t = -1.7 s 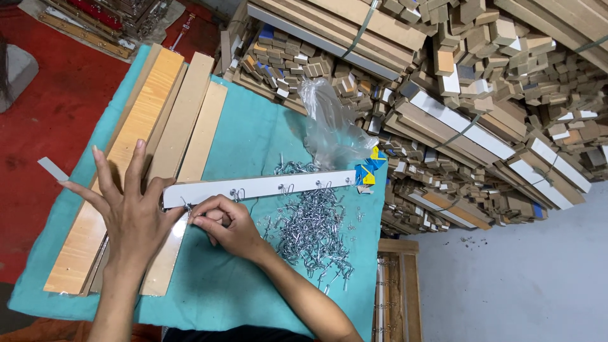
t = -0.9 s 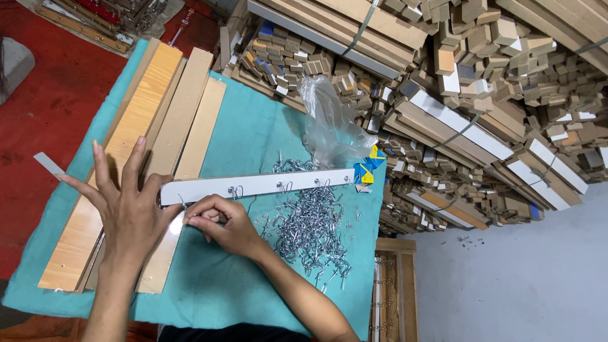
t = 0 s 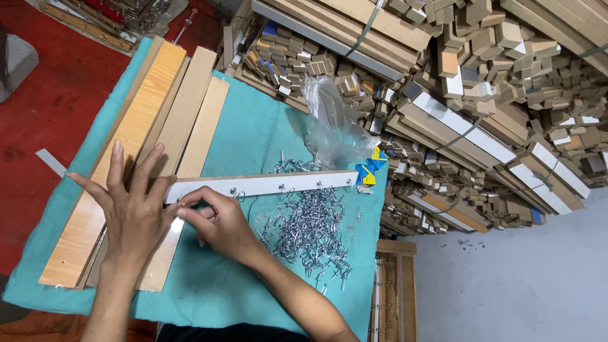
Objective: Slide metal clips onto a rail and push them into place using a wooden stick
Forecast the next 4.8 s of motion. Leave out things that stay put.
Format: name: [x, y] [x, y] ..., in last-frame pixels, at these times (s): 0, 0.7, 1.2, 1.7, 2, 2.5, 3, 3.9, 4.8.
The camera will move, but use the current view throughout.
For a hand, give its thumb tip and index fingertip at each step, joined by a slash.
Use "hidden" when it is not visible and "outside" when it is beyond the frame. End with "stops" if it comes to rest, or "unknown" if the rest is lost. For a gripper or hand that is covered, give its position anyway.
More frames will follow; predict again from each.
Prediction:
wooden rail with white face and metal hooks: [260, 185] [267, 184] [269, 184] [269, 184] [269, 185] [269, 186] [270, 190] [220, 192] [232, 193]
left hand: [185, 191]/[171, 186] [177, 202]/[173, 187] [188, 190]/[178, 192] [193, 189]/[167, 189] [191, 189]/[166, 189] [187, 192]/[167, 187] [186, 191]/[168, 191] unknown
right hand: [181, 213]/[184, 208] [183, 220]/[189, 197] [182, 238]/[201, 186] [183, 232]/[201, 184] [182, 225]/[201, 186] [181, 219]/[199, 184] [240, 201]/[247, 179] [232, 188]/[232, 181] [302, 192]/[304, 185]

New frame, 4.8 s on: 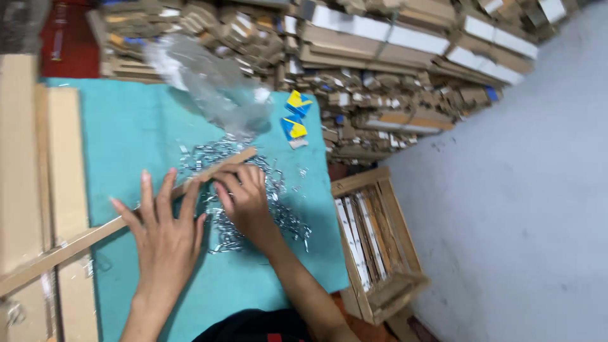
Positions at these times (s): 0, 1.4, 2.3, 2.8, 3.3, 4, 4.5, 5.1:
wooden rail with white face and metal hooks: [123, 221] [150, 207] [117, 236] [108, 238] [111, 238] [115, 235] [112, 237] [125, 233]
left hand: [203, 216]/[196, 183] [207, 206]/[206, 179] [176, 215]/[165, 209] [209, 196]/[196, 195] [209, 200]/[192, 194] [211, 197]/[193, 186] [211, 197]/[193, 184] [212, 198]/[194, 179]
right hand: [216, 184]/[214, 176] [286, 190]/[285, 190] [235, 193]/[234, 194] [224, 186]/[222, 183] [225, 185]/[222, 182] [229, 186]/[224, 184] [225, 189]/[221, 187] [235, 182]/[231, 184]

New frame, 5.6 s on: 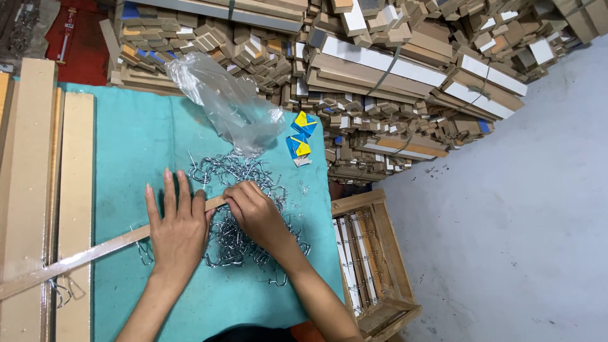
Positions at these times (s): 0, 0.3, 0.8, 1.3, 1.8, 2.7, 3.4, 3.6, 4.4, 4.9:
wooden rail with white face and metal hooks: [126, 239] [126, 241] [119, 245] [127, 242] [127, 240] [129, 239] [104, 252] [91, 257] stops
right hand: [226, 196]/[223, 197] [223, 194]/[224, 202] [221, 203]/[222, 209] [223, 199]/[219, 201] [221, 198]/[219, 199] [276, 183]/[220, 202] [218, 200]/[228, 203] stops

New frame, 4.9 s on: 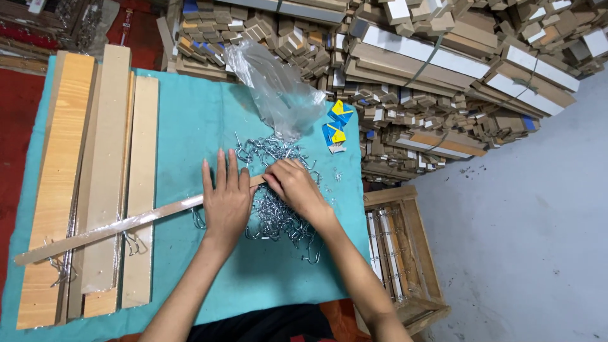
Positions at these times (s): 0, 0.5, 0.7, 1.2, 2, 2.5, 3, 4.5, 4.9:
wooden rail with white face and metal hooks: [155, 215] [156, 216] [154, 216] [153, 216] [159, 217] [158, 215] [161, 214] [167, 213] [170, 211]
right hand: [264, 176]/[265, 177] [264, 176]/[269, 178] [263, 176]/[271, 183] [266, 179]/[260, 175] [263, 177]/[266, 179] [266, 180]/[269, 172] [268, 179]/[260, 179] [262, 173]/[273, 181] [266, 160]/[276, 176]

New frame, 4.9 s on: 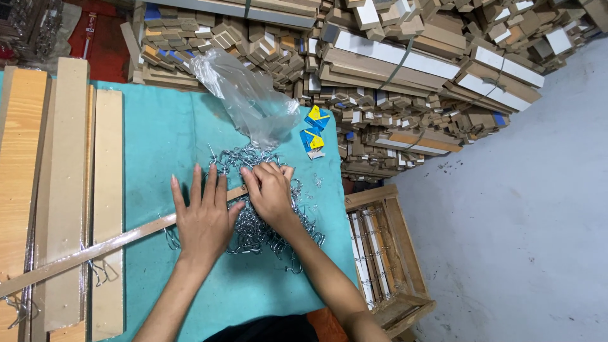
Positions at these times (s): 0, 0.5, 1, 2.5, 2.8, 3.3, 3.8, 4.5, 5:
left hand: [248, 203]/[224, 177] [260, 206]/[225, 179] [246, 197]/[225, 177] [234, 197]/[223, 180] stops
right hand: [242, 171]/[254, 187] [236, 167]/[247, 183] [232, 180]/[240, 181] [240, 190]/[241, 189] [241, 189]/[244, 191] [240, 192]/[236, 179] [241, 190]/[234, 189] [240, 189]/[241, 187] [241, 190]/[237, 182]

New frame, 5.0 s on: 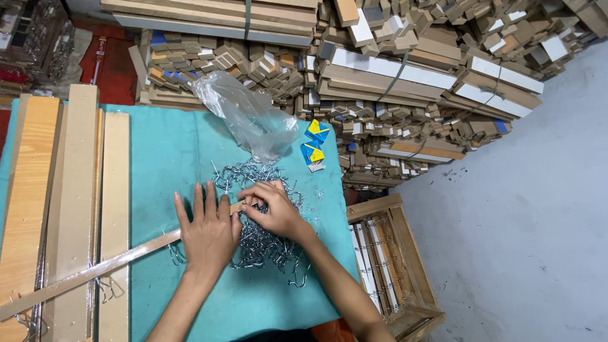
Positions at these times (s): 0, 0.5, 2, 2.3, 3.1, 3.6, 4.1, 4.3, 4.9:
right hand: [242, 206]/[238, 198] [243, 207]/[237, 205] [242, 208]/[248, 207] [241, 208]/[247, 206] [242, 206]/[249, 208] [245, 207]/[239, 203] stops

